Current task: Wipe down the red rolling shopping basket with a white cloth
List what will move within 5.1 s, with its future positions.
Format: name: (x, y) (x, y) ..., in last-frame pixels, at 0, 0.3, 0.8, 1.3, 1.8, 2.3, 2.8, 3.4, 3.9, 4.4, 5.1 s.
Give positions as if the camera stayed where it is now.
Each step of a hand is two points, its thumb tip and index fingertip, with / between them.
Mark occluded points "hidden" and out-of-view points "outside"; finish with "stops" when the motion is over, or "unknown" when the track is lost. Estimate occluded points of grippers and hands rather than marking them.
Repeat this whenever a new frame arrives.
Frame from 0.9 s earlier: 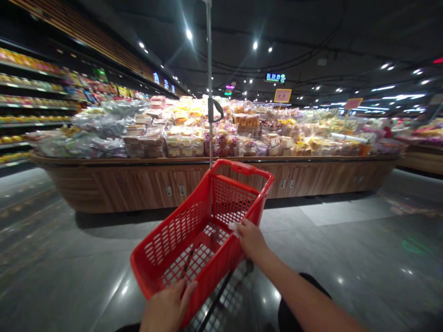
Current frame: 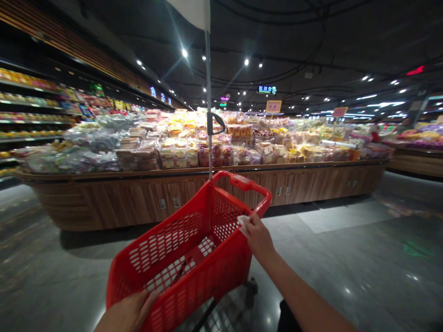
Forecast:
red shopping cart with flag pole: (197, 254) (196, 250) (196, 253) (189, 257) (183, 262) (181, 260) (182, 260) (180, 265) (180, 267) (179, 266) (177, 263)
white cloth: (243, 221) (227, 235) (244, 226) (250, 225) (261, 232) (260, 233) (263, 225) (267, 225) (256, 212) (256, 226) (263, 232)
left hand: (163, 285)/(161, 292) (209, 250)/(206, 252) (206, 255)/(200, 260) (190, 265)/(186, 271) (180, 271)/(175, 279) (233, 235)/(226, 244) (231, 238)/(223, 248) (225, 245)/(217, 256) (222, 251)/(214, 261) (220, 251)/(213, 259) (217, 252)/(210, 261)
right hand: (246, 226)/(239, 219) (227, 243)/(219, 235) (249, 229)/(239, 221) (256, 230)/(246, 220) (266, 243)/(260, 235) (264, 240)/(258, 235) (267, 236)/(259, 227) (276, 233)/(267, 222) (261, 210)/(253, 214) (258, 224)/(255, 229) (274, 242)/(263, 233)

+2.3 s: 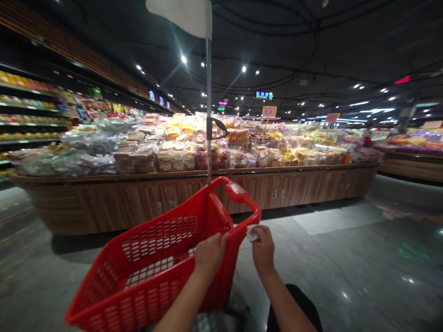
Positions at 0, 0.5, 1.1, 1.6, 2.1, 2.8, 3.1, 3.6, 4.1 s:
white cloth: (252, 232) (255, 225) (259, 224) (249, 212) (248, 226) (255, 231) (261, 221) (265, 239) (265, 225)
left hand: (227, 234)/(221, 243) (224, 237)/(217, 247) (219, 244)/(211, 255) (216, 250)/(208, 260) (214, 250)/(207, 258) (211, 251)/(205, 260) (210, 253)/(203, 261) (207, 256)/(201, 264) (210, 256)/(202, 266)
right hand: (256, 239)/(250, 234) (258, 235)/(251, 226) (266, 231)/(259, 221) (254, 210)/(246, 214) (250, 224)/(248, 229) (265, 240)/(254, 231) (263, 227)/(260, 220) (255, 236)/(255, 236) (265, 229)/(264, 224)

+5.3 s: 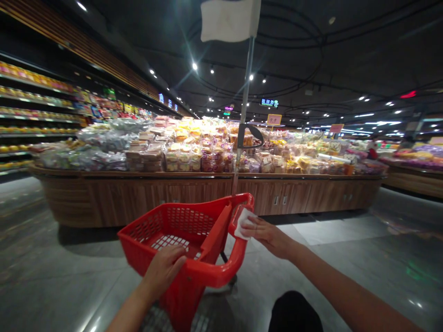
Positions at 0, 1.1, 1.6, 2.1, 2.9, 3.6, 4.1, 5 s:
red shopping cart with flag pole: (190, 244) (189, 242) (188, 241) (188, 239) (193, 237) (196, 235) (197, 233) (192, 238)
white cloth: (244, 223) (230, 217) (221, 221) (220, 220) (236, 228) (246, 227) (235, 223) (217, 218)
left hand: (189, 255)/(187, 262) (224, 261)/(216, 261) (221, 261)/(214, 262) (216, 259)/(209, 263) (214, 260)/(207, 256) (208, 259)/(202, 252) (198, 265)/(194, 255) (206, 250)/(192, 229)
right hand: (255, 238)/(241, 232) (238, 225)/(225, 223) (225, 220)/(220, 227) (228, 215)/(224, 223) (237, 235)/(234, 233) (243, 233)/(243, 230) unknown

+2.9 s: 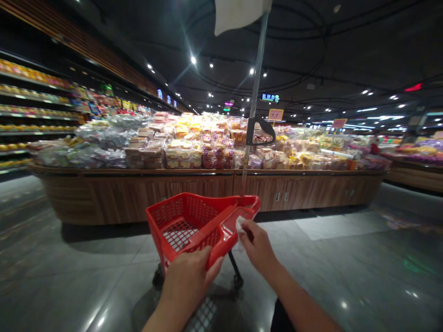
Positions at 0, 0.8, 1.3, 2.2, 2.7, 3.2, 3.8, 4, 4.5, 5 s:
red shopping cart with flag pole: (196, 235) (200, 233) (200, 231) (195, 236) (201, 231) (201, 228) stops
white cloth: (240, 226) (250, 224) (238, 221) (220, 215) (225, 220) (251, 226) (248, 225) (249, 223) (250, 217) (272, 214)
left hand: (218, 258)/(211, 255) (213, 258)/(206, 251) (202, 264)/(197, 253) (210, 248)/(195, 228) (206, 248)/(185, 230) (203, 249)/(184, 229) (202, 248)/(184, 227) (201, 249)/(184, 228) (204, 244)/(185, 225) (206, 244)/(186, 225)
right hand: (242, 233)/(238, 231) (247, 231)/(247, 228) unknown

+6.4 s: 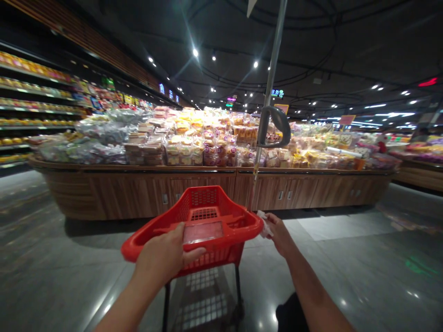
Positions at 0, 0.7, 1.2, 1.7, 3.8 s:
red shopping cart with flag pole: (202, 229) (200, 231) (195, 239) (192, 244) (211, 249)
white cloth: (264, 224) (254, 220) (243, 244) (229, 234) hidden
left hand: (199, 245)/(182, 224) (189, 251)/(175, 226) (180, 271)/(187, 245) (215, 267)/(206, 274) (178, 276)/(181, 265)
right hand: (259, 218)/(259, 220) (254, 218)/(254, 221) (244, 241)/(243, 247) (236, 240)/(230, 236) unknown

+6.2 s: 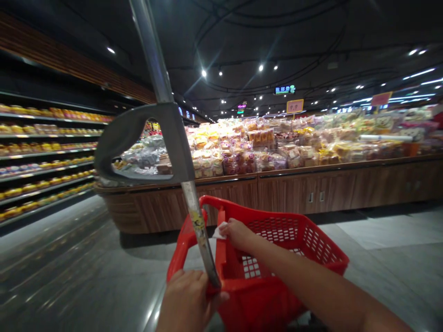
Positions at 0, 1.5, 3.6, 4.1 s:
red shopping cart with flag pole: (256, 263) (257, 264) (252, 284) (252, 284)
white cloth: (220, 231) (240, 273) hidden hidden
left hand: (225, 291)/(211, 291) (220, 279)/(210, 278) unknown
right hand: (226, 240)/(224, 247) (252, 289)/(235, 274) (247, 261)/(249, 266) (252, 272)/(256, 283)

